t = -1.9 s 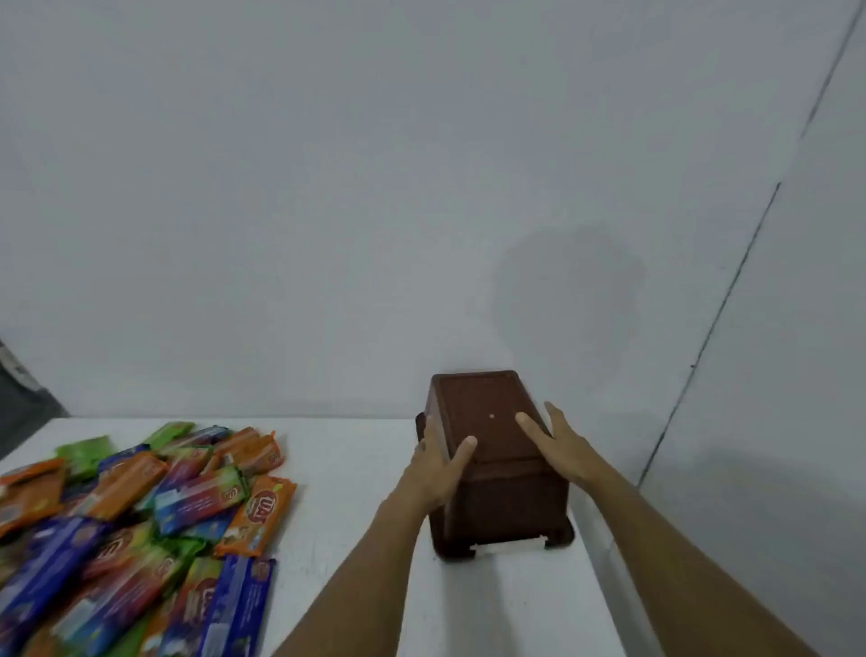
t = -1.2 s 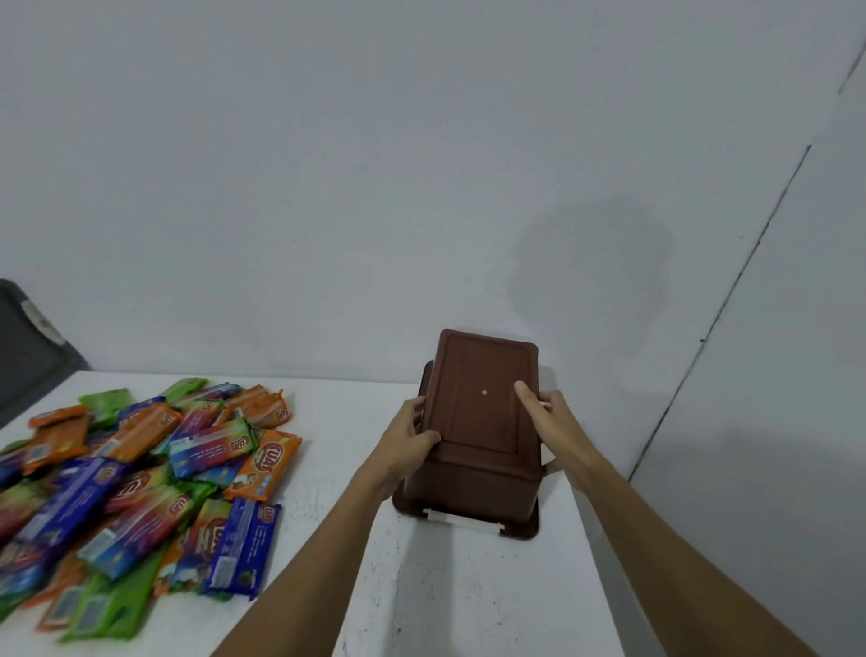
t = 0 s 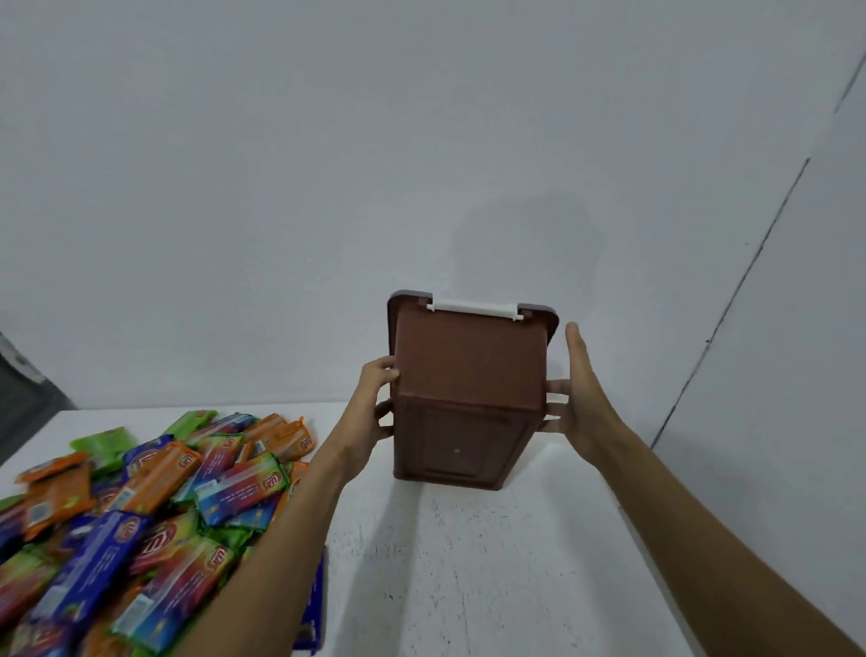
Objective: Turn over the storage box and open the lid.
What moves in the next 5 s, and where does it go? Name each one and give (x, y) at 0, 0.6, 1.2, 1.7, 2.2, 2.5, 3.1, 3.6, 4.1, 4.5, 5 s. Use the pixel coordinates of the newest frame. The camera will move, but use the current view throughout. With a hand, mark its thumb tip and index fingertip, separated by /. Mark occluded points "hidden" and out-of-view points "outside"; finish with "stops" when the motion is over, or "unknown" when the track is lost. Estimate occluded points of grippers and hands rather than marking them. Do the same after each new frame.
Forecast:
brown storage box: (470, 390) (451, 453) (433, 562) (481, 602) (504, 627) (502, 645) hidden hidden (495, 598) stops
gray box lid: (474, 303) (454, 394) (453, 483) (477, 537) (503, 564) (502, 569) (505, 570) (510, 567) (500, 424) (489, 392) (472, 365)
left hand: (399, 367)/(409, 362) (414, 377)/(383, 369) (373, 457)/(344, 421) (379, 479)/(383, 469) (415, 522)/(372, 474) (394, 536)/(371, 500) (360, 538)/(365, 524) (399, 534)/(383, 534) (331, 425)/(373, 446) (378, 402)/(384, 385) (404, 384)/(399, 345)
right hand: (574, 327)/(554, 337) (521, 409)/(511, 419) (473, 482)/(484, 443) (522, 504)/(540, 463) (590, 526)/(582, 492) (619, 537)/(602, 515) (646, 532)/(626, 528) (625, 529)/(618, 531) (682, 431)/(645, 423) (615, 389)/(601, 374) (549, 376)/(540, 340)

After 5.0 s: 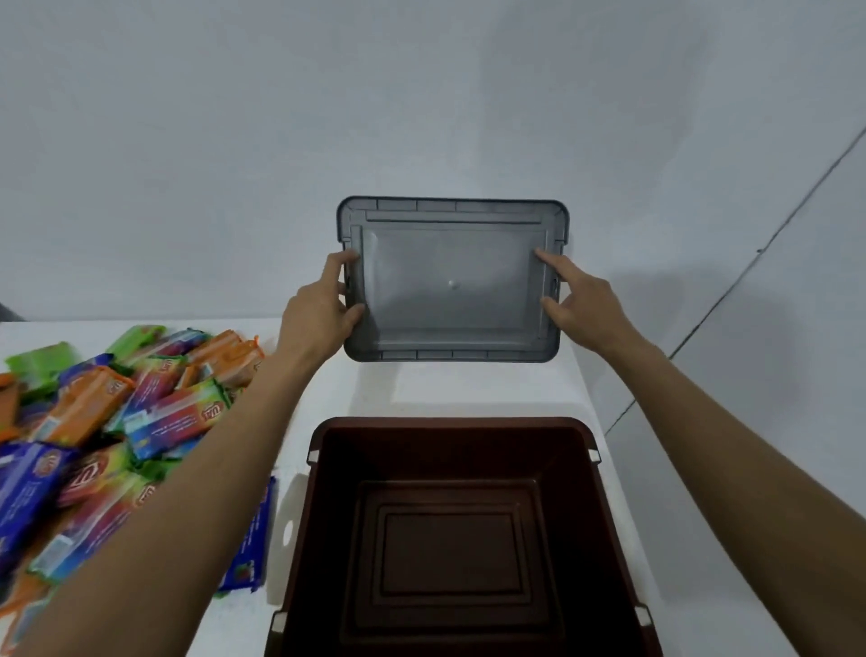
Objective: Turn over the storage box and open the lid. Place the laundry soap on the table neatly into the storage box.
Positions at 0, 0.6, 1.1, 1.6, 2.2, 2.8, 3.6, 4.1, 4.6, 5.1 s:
brown storage box: (453, 545) (453, 545) (453, 545) (460, 555) (466, 568) stops
orange soap packet: (249, 430) (249, 430) (249, 430) (249, 430) (249, 430) (249, 430) (245, 428) (274, 372) (363, 356) (411, 434)
rainbow soap packet: (176, 420) (176, 420) (176, 420) (176, 420) (176, 420) (176, 420) (178, 416) (147, 385) (224, 369) (294, 380)
left hand: (360, 306)/(353, 256) (389, 309)/(371, 253) (375, 322)/(365, 293) (367, 430)/(381, 431) (337, 439)/(354, 433) (185, 439)/(191, 415) (181, 438)/(178, 390) (180, 408)/(118, 329) (259, 390)/(198, 313) (313, 396)/(260, 335)
right hand: (545, 298)/(538, 250) (527, 301)/(532, 254) (525, 313)/(527, 288) (514, 424)/(499, 431) (487, 423)/(478, 408) (266, 406)/(266, 394) (231, 413)/(246, 397) (285, 377)/(279, 333) (360, 365)/(364, 332) (429, 421)/(453, 374)

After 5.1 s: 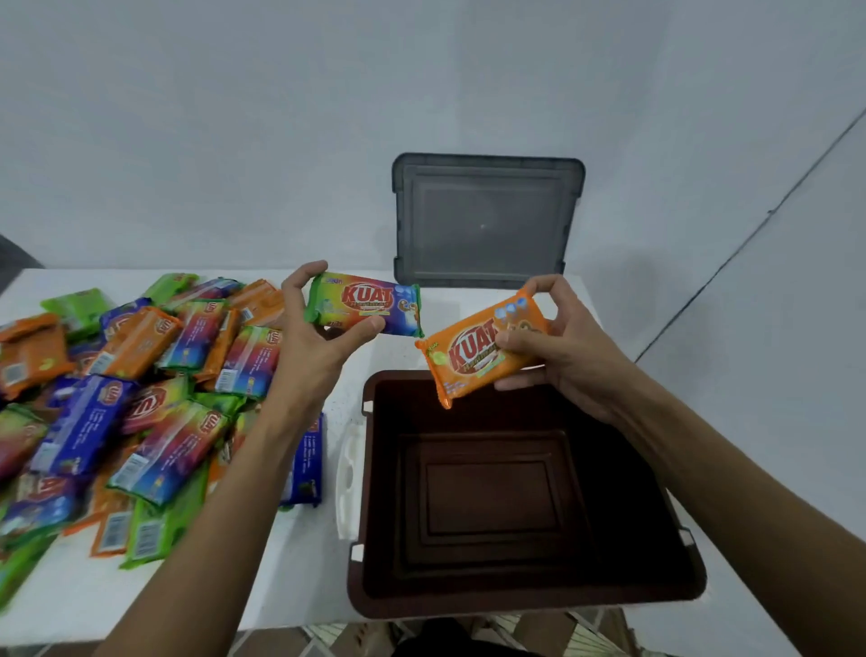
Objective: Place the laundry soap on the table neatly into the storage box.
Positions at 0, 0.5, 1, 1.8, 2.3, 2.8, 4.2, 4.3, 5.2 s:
orange soap packet: (484, 347) (456, 434) (441, 451) stops
rainbow soap packet: (364, 305) (389, 335) (390, 339) (404, 321) (458, 429) (448, 506) stops
left hand: (383, 320)/(331, 262) (396, 344)/(354, 296) (397, 347)/(353, 302) (403, 332)/(358, 279) (387, 376)/(381, 343) (385, 394)/(397, 374) (239, 375)/(227, 359) (246, 371)/(225, 353) (256, 370)/(231, 346)
right hand: (496, 339)/(515, 299) (475, 428)/(460, 401) (467, 447)/(452, 431) (453, 315)/(447, 277) (496, 419)/(481, 390) (465, 514)/(460, 483) (292, 342)/(290, 317) (292, 347)/(288, 316) (301, 363)/(295, 332)

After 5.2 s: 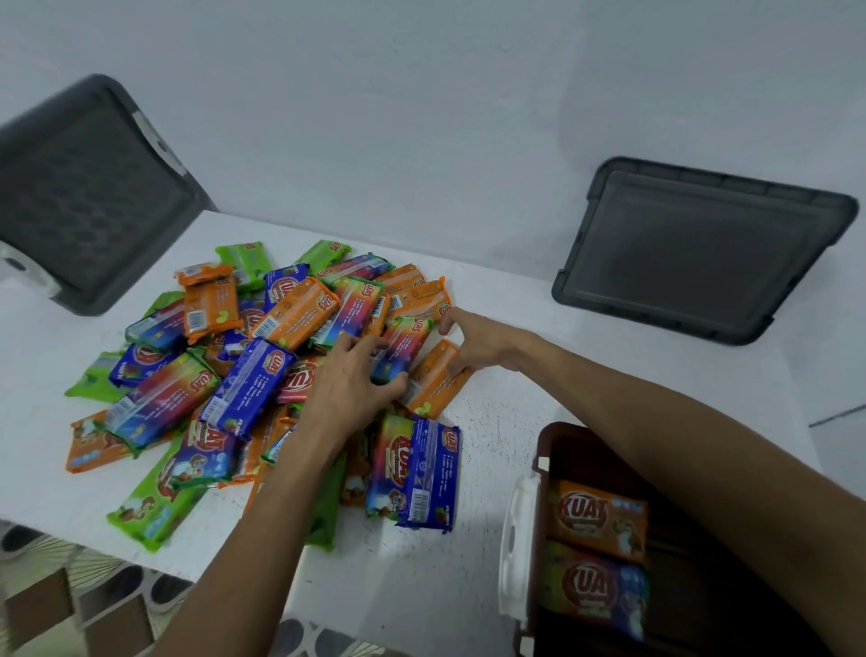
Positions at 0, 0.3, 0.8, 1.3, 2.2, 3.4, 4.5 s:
orange soap packet: (436, 378) (436, 375) (506, 336) (696, 343) (781, 471) (605, 526) (597, 521)
rainbow soap packet: (399, 348) (391, 344) (387, 336) (487, 336) (580, 358) (598, 382) (655, 587)
left hand: (409, 373)/(385, 339) (396, 357)/(385, 333) (372, 339)/(374, 313) (449, 324)/(469, 321) (561, 380)/(555, 292) (590, 390)/(558, 339) (584, 432)/(588, 420)
right hand: (446, 371)/(443, 334) (446, 369)/(437, 341) (529, 325)/(500, 308) (728, 283)/(643, 308) (827, 430)/(800, 428) (630, 528)/(616, 495) (696, 576)/(679, 534)

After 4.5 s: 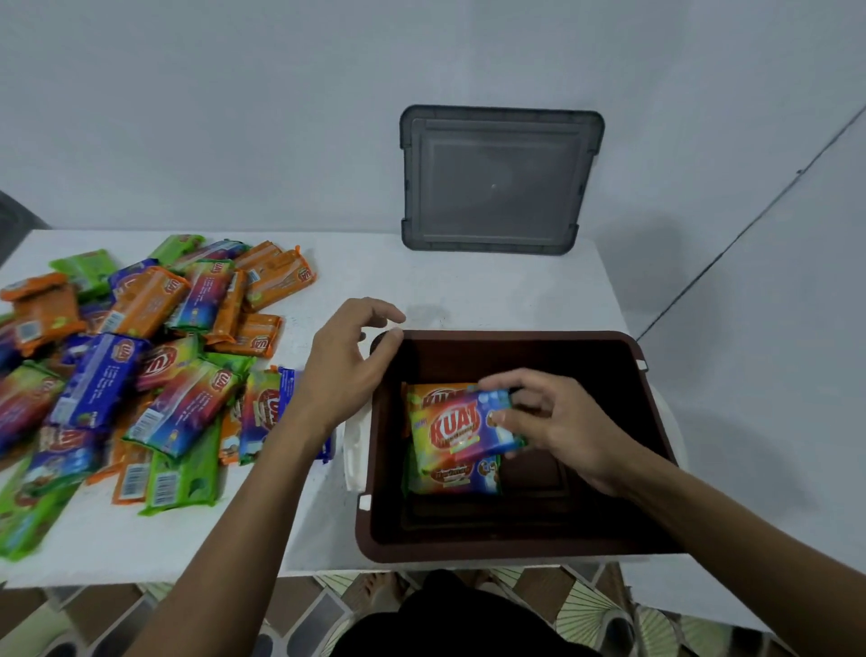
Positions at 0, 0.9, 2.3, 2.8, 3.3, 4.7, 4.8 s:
rainbow soap packet: (464, 428) (451, 465) stops
orange soap packet: (249, 333) (249, 333) (238, 338) (235, 323) (284, 270) (501, 348) (483, 373)
rainbow soap packet: (183, 406) (183, 406) (191, 403) (191, 398) (181, 352) (398, 299) (399, 300)
left hand: (397, 328)/(400, 318) (390, 341)/(406, 334) (215, 410)/(189, 370) (213, 416)/(189, 364) (209, 368)/(174, 323) (384, 305)/(371, 262) (384, 305)/(371, 264)
right hand: (495, 412)/(481, 386) (480, 449)/(476, 439) (247, 345)/(252, 326) (257, 339)/(248, 311) (295, 231)/(309, 254) (509, 333)/(497, 318) (497, 360)/(484, 341)

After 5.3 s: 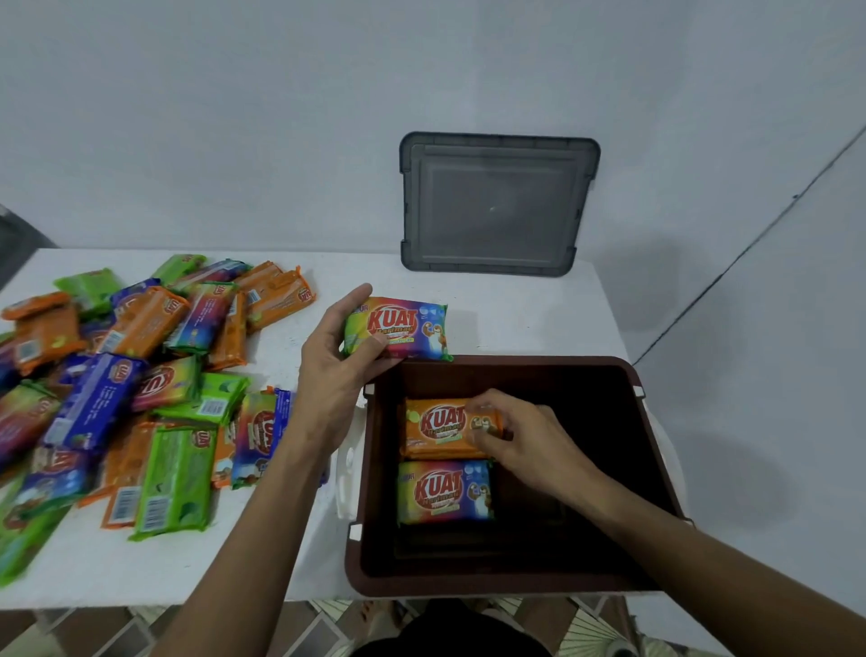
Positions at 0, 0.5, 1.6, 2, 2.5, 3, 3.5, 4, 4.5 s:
rainbow soap packet: (396, 328) (407, 327) (445, 362) (454, 466) (450, 488) stops
left hand: (382, 330)/(369, 288) (385, 330)/(377, 287) (410, 355)/(414, 313) (393, 368)/(404, 336) (383, 377)/(399, 354) (369, 383)/(378, 355) (247, 385)/(256, 362) (202, 342)/(190, 322) (209, 345)/(188, 313)
right hand: (467, 431)/(466, 407) (479, 420)/(471, 399) (487, 359)/(478, 332) (481, 458)/(471, 429) (464, 489)/(468, 461) (462, 407)/(464, 397) (328, 315)/(327, 309) (288, 292)/(282, 273) (286, 308)/(289, 276)

